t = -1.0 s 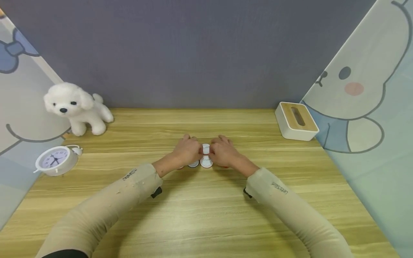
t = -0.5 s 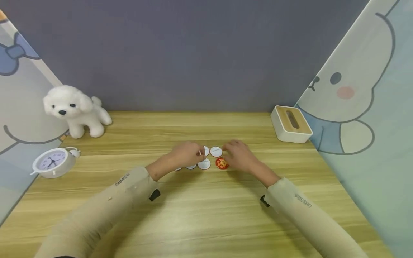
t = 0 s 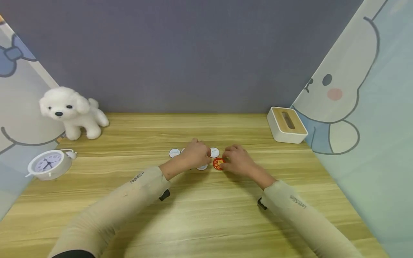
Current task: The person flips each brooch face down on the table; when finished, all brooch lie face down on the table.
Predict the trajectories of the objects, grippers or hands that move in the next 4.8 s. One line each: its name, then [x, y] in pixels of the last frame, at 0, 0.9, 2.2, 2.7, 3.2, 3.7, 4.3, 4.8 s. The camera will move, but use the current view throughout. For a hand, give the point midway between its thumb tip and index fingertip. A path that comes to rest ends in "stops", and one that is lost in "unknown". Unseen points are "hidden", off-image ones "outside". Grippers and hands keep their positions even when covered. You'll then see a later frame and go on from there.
left hand: [210, 162] [217, 167] [213, 160] [218, 159] [217, 161] [216, 161] [215, 160] [211, 161]

